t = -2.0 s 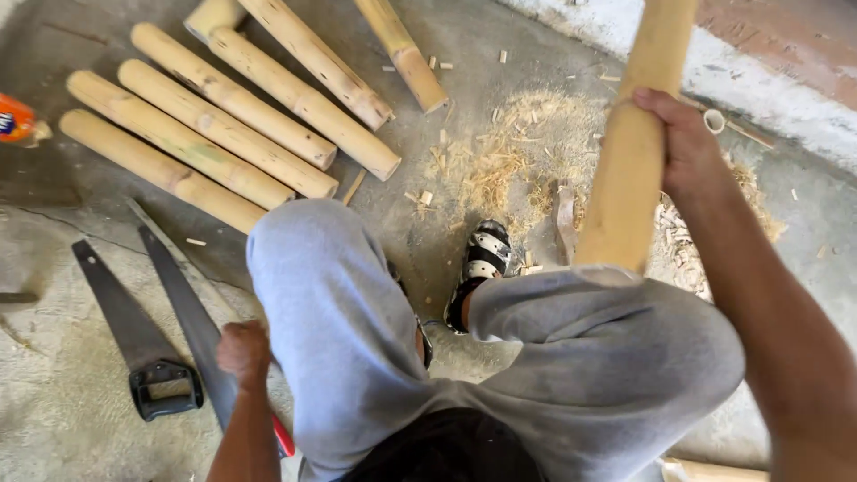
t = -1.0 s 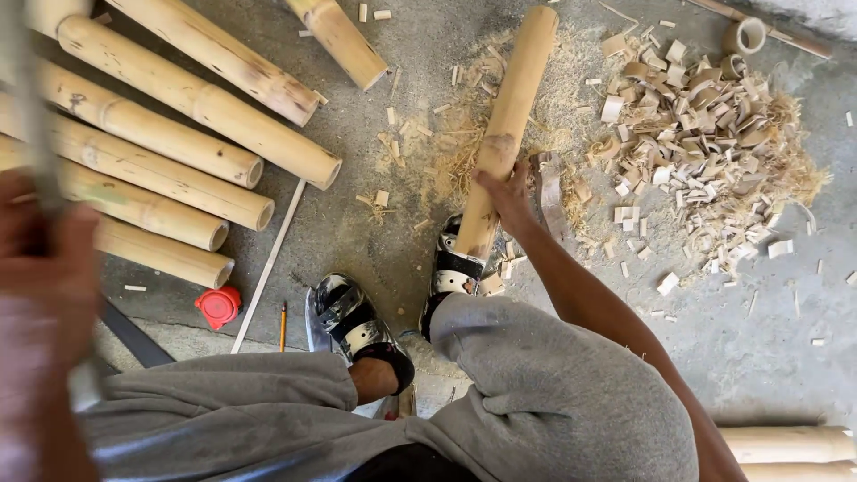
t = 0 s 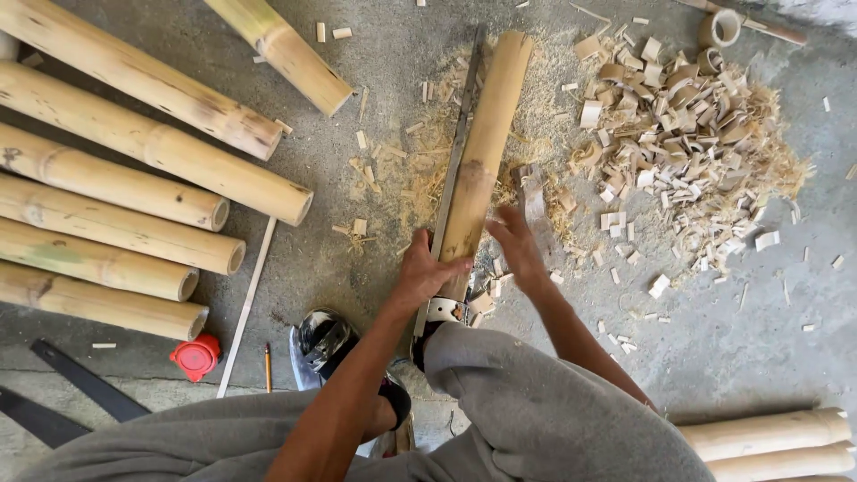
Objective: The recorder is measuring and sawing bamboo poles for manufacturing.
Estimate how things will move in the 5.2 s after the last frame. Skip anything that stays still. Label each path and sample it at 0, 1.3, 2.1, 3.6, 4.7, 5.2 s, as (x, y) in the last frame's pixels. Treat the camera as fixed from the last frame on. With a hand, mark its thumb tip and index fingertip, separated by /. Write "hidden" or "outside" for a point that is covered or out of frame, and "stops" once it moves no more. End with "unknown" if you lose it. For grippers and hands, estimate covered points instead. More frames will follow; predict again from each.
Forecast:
short bamboo pole with dark node: (483, 158) (481, 168) (506, 156) (465, 168) (471, 159) (469, 158)
long metal straightedge: (451, 181) (420, 188) (414, 165) (397, 203) (482, 180) (479, 179)
left hand: (472, 260)/(437, 236) (415, 255)/(403, 244) (481, 246)/(477, 243) (396, 302)/(380, 308) (442, 274)/(434, 250) (441, 270)/(431, 247)
right hand: (497, 218)/(504, 207) (471, 177)/(485, 166) (530, 164)/(498, 170) (429, 201)/(462, 195) (465, 199)/(477, 179) (464, 201)/(479, 177)

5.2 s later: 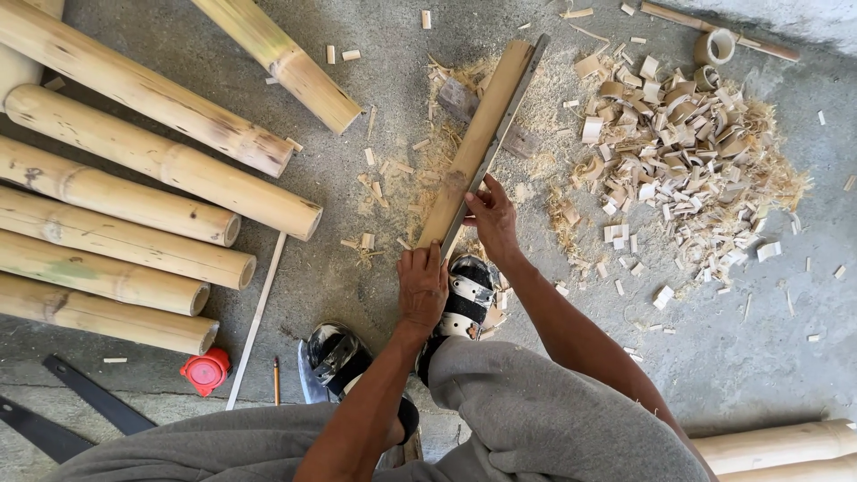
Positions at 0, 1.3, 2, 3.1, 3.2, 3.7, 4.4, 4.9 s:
short bamboo pole with dark node: (471, 154) (466, 171) (463, 167) (468, 168) (469, 167) (470, 169) (477, 166) (478, 190)
yellow pencil: (276, 380) (276, 380) (277, 362) (429, 297) (430, 296) (426, 299) (425, 194) (520, 76)
left hand: (446, 263)/(436, 240) (372, 310)/(364, 314) (281, 372)/(266, 375) (432, 302)/(415, 294) (433, 303)/(416, 297) (429, 302)/(415, 304) (417, 191)/(423, 208) (519, 83)/(522, 79)
right hand: (468, 196)/(483, 173) (466, 201)/(483, 175) (465, 195)/(479, 177) (467, 199)/(475, 194) (468, 199)/(476, 193) (469, 200)/(476, 194) (474, 200)/(481, 196) (478, 202)/(497, 181)

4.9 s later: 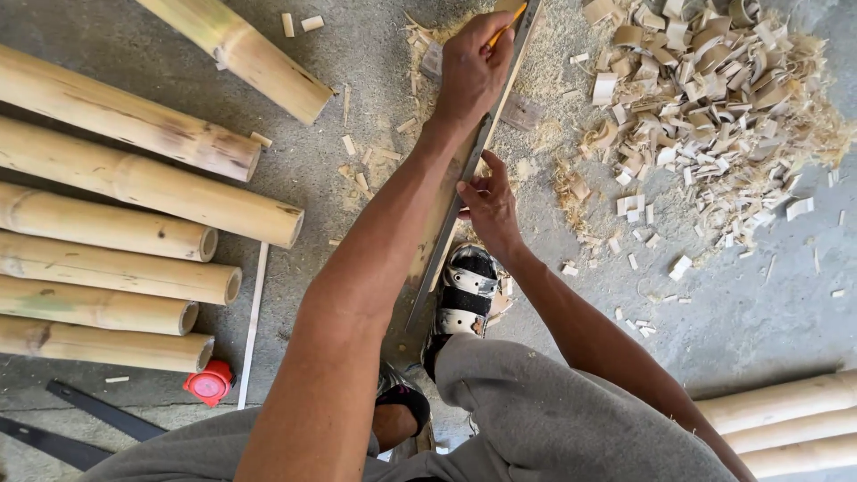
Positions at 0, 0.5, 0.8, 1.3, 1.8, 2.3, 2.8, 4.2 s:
short bamboo pole with dark node: (462, 167) (450, 166) (472, 117) (462, 149) (455, 159) (450, 162) (460, 153) (457, 144)
long metal straightedge: (473, 158) (469, 172) (475, 167) (470, 176) (467, 188) (465, 191) (468, 184) (463, 175)
yellow pencil: (506, 25) (501, 56) (464, 153) (432, 244) (404, 330) (404, 343) (428, 257) (426, 247)
left hand: (506, 31)/(510, 24) (501, 54)/(501, 60) (464, 147)/(462, 156) (433, 241)/(435, 238) (406, 338)/(403, 330) (405, 345)/(404, 339) (427, 249)/(431, 241) (429, 239)/(430, 238)

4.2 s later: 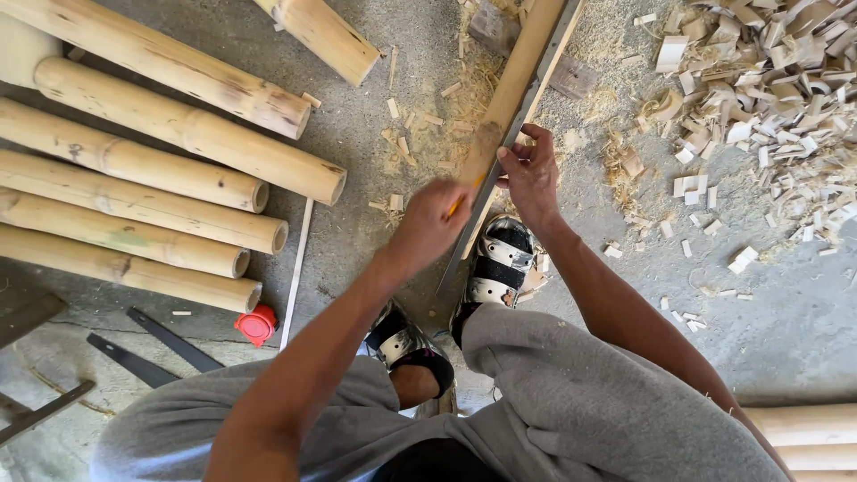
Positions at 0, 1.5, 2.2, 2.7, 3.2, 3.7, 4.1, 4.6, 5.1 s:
short bamboo pole with dark node: (506, 110) (496, 96) (514, 109) (510, 115) (534, 110) (422, 78) (366, 22) (347, 41) (347, 41)
long metal straightedge: (509, 138) (514, 120) (433, 141) (403, 216) (399, 209) (374, 214) stops
yellow pencil: (462, 197) (311, 83) (371, 214) (362, 244) (358, 239) (375, 203) (305, 119) (260, 181) (227, 236)
medium pale bamboo pole: (190, 130) (190, 130) (190, 130) (190, 130) (190, 130) (190, 130) (190, 130) (190, 130) (181, 160)
left hand: (470, 200)/(471, 199) (350, 67)/(323, 68) (399, 228)/(389, 217) (385, 259)/(378, 245) (383, 262)/(376, 242) (444, 227)/(414, 195) (365, 151)/(332, 126) (309, 197)/(281, 181) (283, 201)/(241, 219)
right hand: (503, 151)/(522, 130) (488, 158)/(500, 147) (453, 176)/(469, 155) (460, 179)/(501, 165) (500, 175)/(514, 162) (414, 182)/(438, 166) (414, 200)/(420, 200) (439, 217)/(445, 207) (429, 222)/(438, 212)

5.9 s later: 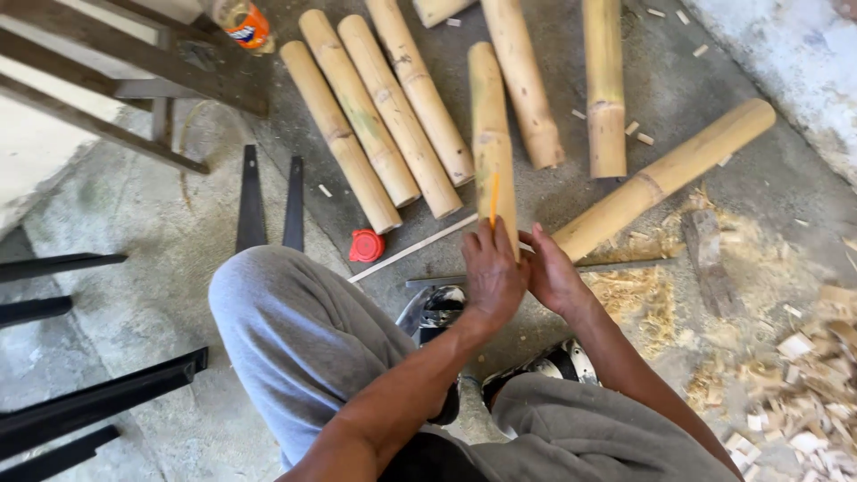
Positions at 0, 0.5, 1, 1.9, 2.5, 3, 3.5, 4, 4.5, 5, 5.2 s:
yellow pencil: (494, 201) (480, 218) (458, 184) (420, 175) (435, 126) (418, 146) (436, 163) (483, 159) (522, 162) (531, 164) (542, 141)
medium pale bamboo pole: (493, 150) (487, 155) (469, 113) (479, 96) stops
short bamboo pole with dark specks: (418, 83) (418, 83) (418, 83) (418, 83) (418, 92) (415, 89) (424, 96) (461, 75) stops
left hand: (521, 258)/(489, 218) (536, 259)/(500, 231) (508, 211)/(475, 190) (432, 206)/(424, 189) (452, 169)/(442, 145) (448, 158)/(443, 149) (462, 183)/(448, 172) (506, 189)/(498, 174) (532, 192)/(535, 180) (540, 189)/(549, 184) (553, 163)/(560, 167)
right hand: (538, 228)/(513, 238) (552, 243)/(540, 236) (545, 247)/(532, 234) (555, 291)/(548, 289) (562, 295)/(554, 293) (559, 300)/(551, 297) (561, 302)/(553, 299) (609, 294)/(605, 291) (594, 147)/(622, 133) (586, 115)/(609, 100) (594, 160)/(610, 143)

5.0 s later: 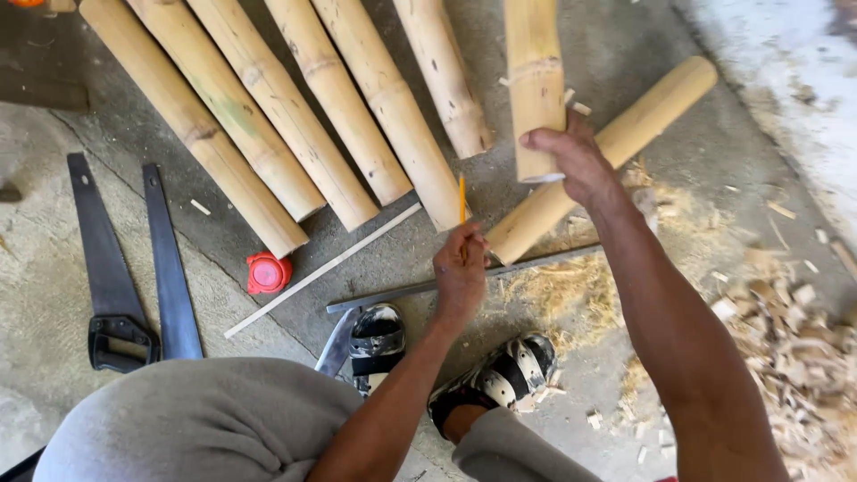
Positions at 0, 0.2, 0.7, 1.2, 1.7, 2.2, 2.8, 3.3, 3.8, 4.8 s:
long metal straightedge: (490, 272) (490, 272) (490, 272) (490, 272) (490, 272) (490, 272) (490, 272) (475, 272) (499, 286) (596, 313)
yellow pencil: (462, 204) (479, 191) (581, 384) outside hidden hidden (469, 288) (434, 282) (460, 324) (585, 351)
long greenish bamboo pole: (534, 67) (546, 78) (708, 243) outside outside outside outside (707, 389) (624, 320) (652, 319)
left hand: (479, 236)/(488, 225) (498, 224)/(504, 218) (676, 469)/(629, 330) outside outside outside (489, 326)/(482, 307) (437, 327)/(435, 311) (472, 372)/(464, 365) (590, 399)/(587, 392)
right hand: (525, 142)/(544, 110) (556, 231)/(562, 187) outside/(662, 440) outside outside outside outside (634, 385)/(643, 396) (566, 347)/(578, 349) (609, 359)/(610, 356)

